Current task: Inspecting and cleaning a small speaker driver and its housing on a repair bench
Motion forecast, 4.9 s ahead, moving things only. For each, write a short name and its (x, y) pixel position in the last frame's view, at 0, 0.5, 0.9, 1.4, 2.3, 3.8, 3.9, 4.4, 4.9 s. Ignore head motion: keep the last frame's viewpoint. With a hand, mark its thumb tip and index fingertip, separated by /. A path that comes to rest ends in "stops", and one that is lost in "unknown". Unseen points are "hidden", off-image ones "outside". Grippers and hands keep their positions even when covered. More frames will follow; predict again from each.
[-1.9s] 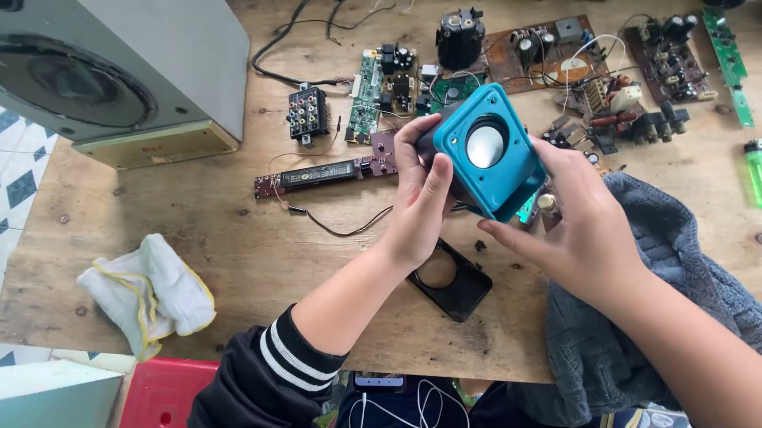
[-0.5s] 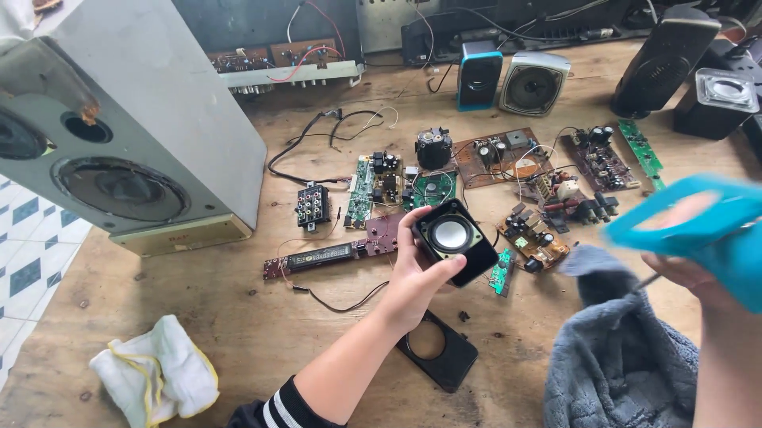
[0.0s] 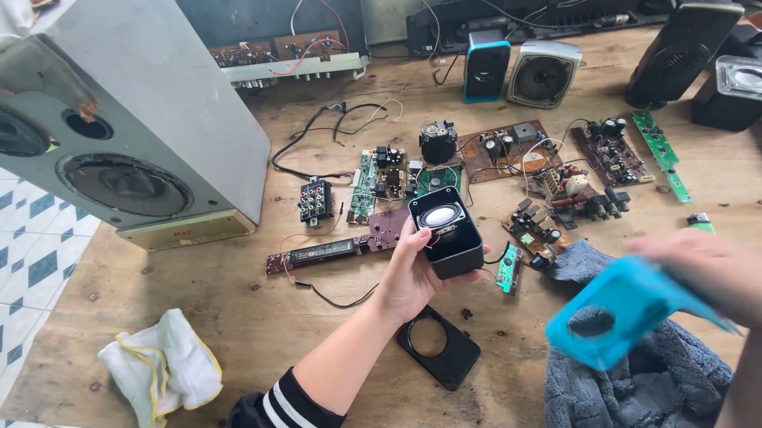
blue plastic speaker frame: (621, 307) (541, 320) stops
black speaker housing box: (450, 241) (476, 247) (472, 265) (467, 256) (395, 205) (393, 233) (365, 222) (362, 262) (362, 262)
small speaker driver: (441, 218) (469, 226) (485, 249) (500, 245) (569, 208) (554, 209) (543, 217) (514, 240) (462, 266)
clear-handled screwdriver: (630, 271) (591, 259) (534, 290) (549, 293) (595, 268) (575, 265) (565, 276) (538, 297) (522, 307)
left hand: (431, 230)/(445, 212) (449, 233)/(460, 212) (473, 262)/(469, 221) (464, 254)/(459, 218) (408, 230)/(365, 194) (378, 221)/(379, 196) (416, 226)/(427, 221) (442, 275)/(459, 236) (466, 258)/(488, 238)
right hand: (641, 243)/(660, 265) (555, 249)/(549, 235) (529, 267)/(506, 263) (537, 271)/(517, 265) (575, 235)/(586, 236) (567, 240)/(570, 234) (558, 249)/(559, 241) (536, 284)/(525, 260) (511, 278)/(493, 269)

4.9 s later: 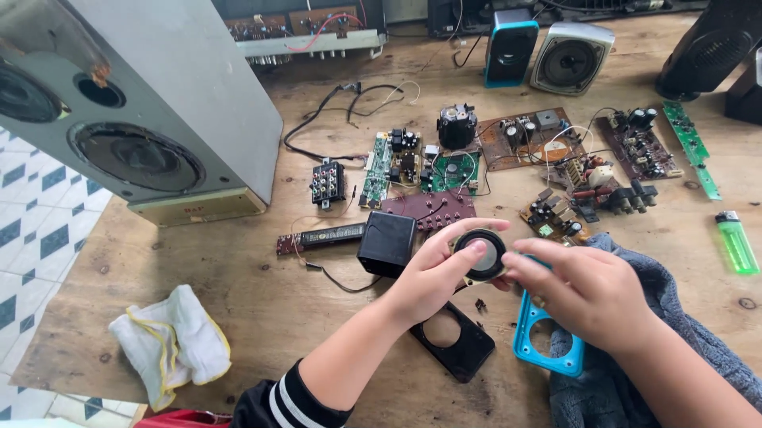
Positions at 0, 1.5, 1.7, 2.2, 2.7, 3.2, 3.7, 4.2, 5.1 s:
small speaker driver: (480, 254) (458, 247) (455, 243) (455, 247) (455, 248) (456, 249) (461, 245) (458, 257) (453, 264)
clear-handled screwdriver: (538, 300) hidden (675, 283) (528, 317) (530, 329) (530, 329) (530, 329) hidden hidden
gray-blue towel: (631, 369) (631, 369) (631, 369) (631, 369) (631, 369) (644, 393) (602, 363) (541, 319) (478, 332)
left hand: (485, 246)/(508, 227) (434, 212)/(469, 224) (431, 210)/(468, 223) (440, 213)/(470, 225) (441, 219)/(467, 226) (442, 223)/(467, 226) (435, 215)/(469, 219) (451, 222)/(482, 236) (440, 227)/(469, 244)

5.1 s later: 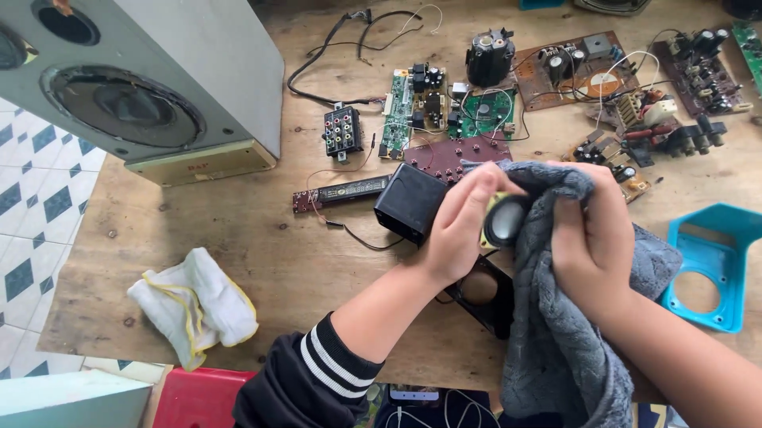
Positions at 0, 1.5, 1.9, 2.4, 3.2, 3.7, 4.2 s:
small speaker driver: (505, 220) (510, 194) (506, 186) (501, 175) (509, 204) (497, 203) (482, 193)
gray-blue towel: (560, 303) (530, 282) (555, 295) (559, 298) (557, 281) (551, 286) (549, 294)
left hand: (491, 178)/(524, 196) (482, 168)/(522, 150) (509, 187)/(541, 164) (494, 176)/(532, 177) (479, 167)/(530, 178) (472, 166)/(515, 197) (457, 163)/(504, 169)
right hand: (563, 193)/(548, 173) (541, 228)/(544, 204) (527, 224)/(504, 214) (526, 258)/(506, 229) (592, 168)/(571, 158) (576, 182)/(553, 175) (512, 211)/(520, 189)

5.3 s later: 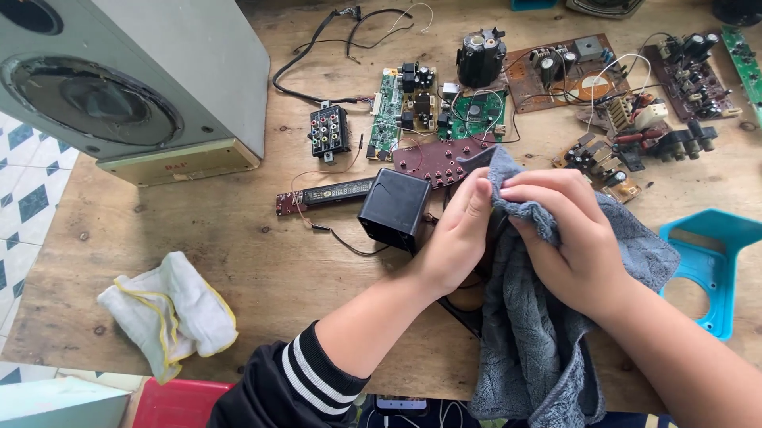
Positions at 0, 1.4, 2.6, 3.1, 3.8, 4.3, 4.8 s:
small speaker driver: hidden (468, 202) (490, 207) (460, 194) (479, 204) (471, 194) (477, 194)
gray-blue towel: (542, 309) (540, 309) (533, 297) (533, 309) stops
left hand: (481, 185)/(514, 185) (446, 170)/(490, 177) (456, 174)/(509, 179) (434, 172)/(474, 174) (448, 171)/(499, 180) (436, 169)/(494, 176) (445, 167)/(518, 178)
right hand: (517, 212)/(507, 195) (510, 211)/(501, 190) (515, 199)/(513, 188) (528, 240)/(472, 224) (508, 210)/(495, 191) (503, 227)/(489, 206) (514, 229)/(486, 204)

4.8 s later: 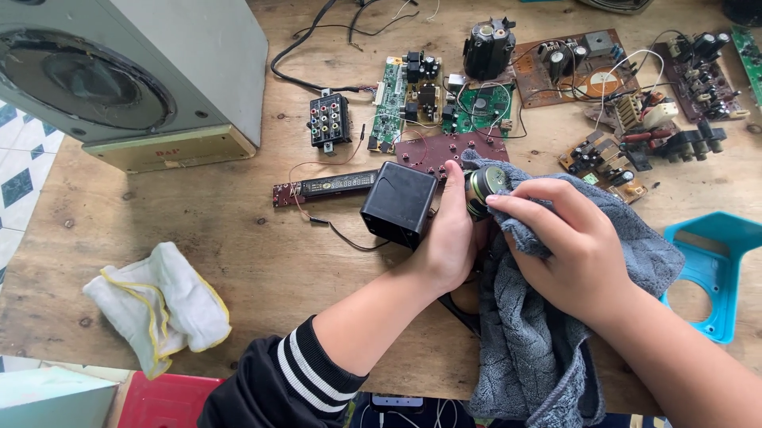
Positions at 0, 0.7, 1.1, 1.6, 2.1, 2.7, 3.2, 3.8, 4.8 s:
small speaker driver: (486, 189) (503, 214) (509, 218) (514, 200) (514, 195) (514, 196) (514, 197) (492, 188) (479, 196)
gray-blue towel: (542, 309) (544, 297) (547, 297) (550, 291) (547, 293) (546, 295) (546, 295) (546, 295) (543, 311)
left hand: (453, 161)/(528, 173) (482, 173)/(528, 192) (502, 177)/(528, 177) (504, 180)/(522, 179) (520, 194)/(523, 166) (519, 194)/(524, 171) (520, 194)/(524, 173) (497, 185)/(495, 162) (469, 161)/(495, 171)
right hand: (524, 227)/(497, 200) (550, 177)/(534, 158) (555, 181)/(536, 169) (575, 167)/(562, 155) (577, 163)/(567, 153) (572, 167)/(563, 154) (571, 168)/(561, 155) (569, 169)/(559, 157) (505, 228)/(495, 205)

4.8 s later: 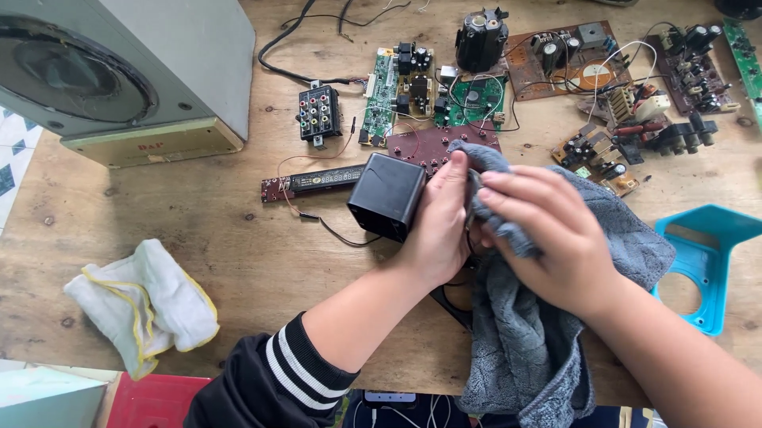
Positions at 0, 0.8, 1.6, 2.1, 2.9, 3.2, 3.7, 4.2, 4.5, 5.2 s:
small speaker driver: (472, 190) (486, 174) (478, 185) (459, 173) (482, 186) (477, 189) (471, 193) (463, 197) (466, 193) (473, 194)
gray-blue towel: (536, 307) (542, 306) (543, 303) (542, 305) (549, 276) (539, 306) (542, 303) (539, 306) (539, 306) (540, 317)
left hand: (462, 154)/(488, 164) (498, 175)/(510, 168) (452, 155)/(499, 159) (433, 155)/(487, 152) (462, 155)/(486, 176) (448, 162)/(490, 148) (432, 146)/(500, 156) (439, 153)/(499, 152) (442, 150)/(505, 149) (443, 150)/(505, 179)
right hand: (498, 222)/(488, 199) (527, 200)/(511, 185) (514, 191)/(508, 170) (493, 214)/(487, 187) (594, 151)/(583, 146) (486, 227)/(479, 199) (498, 217)/(491, 208) (486, 219)/(483, 171) (486, 218)/(480, 188) (484, 238)/(488, 229)

